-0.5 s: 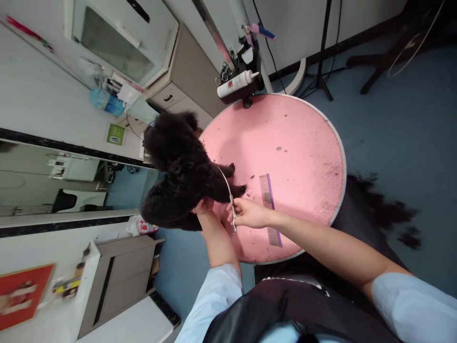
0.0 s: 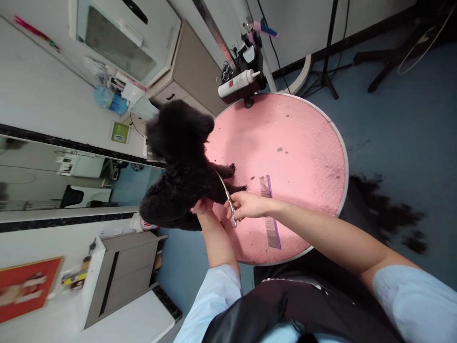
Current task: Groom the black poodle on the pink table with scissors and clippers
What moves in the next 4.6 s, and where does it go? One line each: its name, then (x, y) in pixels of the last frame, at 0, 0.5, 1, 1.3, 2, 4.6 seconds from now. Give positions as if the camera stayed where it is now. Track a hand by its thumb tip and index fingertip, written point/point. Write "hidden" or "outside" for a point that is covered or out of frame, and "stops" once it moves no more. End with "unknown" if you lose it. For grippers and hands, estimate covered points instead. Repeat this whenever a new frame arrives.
curved silver scissors: (229, 198) (237, 206) (241, 204) (245, 207) (246, 223) (366, 321)
purple grooming comb: (270, 212) (270, 212) (270, 212) (270, 212) (270, 212) (325, 284)
right hand: (233, 218)/(227, 210) (241, 227)/(238, 218) (248, 226)/(243, 218) (251, 227)/(247, 221) (244, 244)/(241, 230) (345, 333)/(344, 321)

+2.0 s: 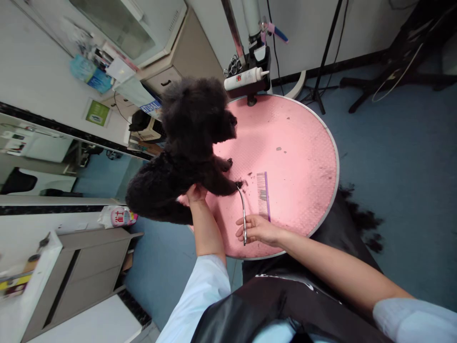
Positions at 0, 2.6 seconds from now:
curved silver scissors: (244, 215) (352, 303)
purple grooming comb: (264, 202) (319, 272)
right hand: (242, 235)/(238, 223) (334, 315)/(331, 305)

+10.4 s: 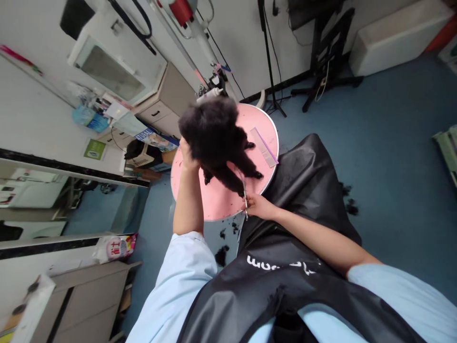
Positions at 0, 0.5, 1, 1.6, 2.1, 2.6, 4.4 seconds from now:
black poodle: (216, 139) (219, 151) (210, 147) (202, 146) (196, 145) (217, 137) (166, 140)
curved silver scissors: (245, 197) (274, 143) (287, 163) (285, 223) (281, 219) (281, 199) (300, 204)
purple grooming comb: (264, 147) (260, 147) (257, 146) (250, 161) (231, 195) (235, 205) (260, 178)
left hand: (204, 128)/(200, 124) (228, 157)/(230, 154) (210, 149)/(218, 145) unknown
right hand: (244, 212)/(244, 201) (273, 155)/(279, 153) (273, 168)/(273, 168) (264, 190)/(258, 182) (264, 200)/(256, 200) (260, 212)/(261, 214) (288, 201)/(288, 204)

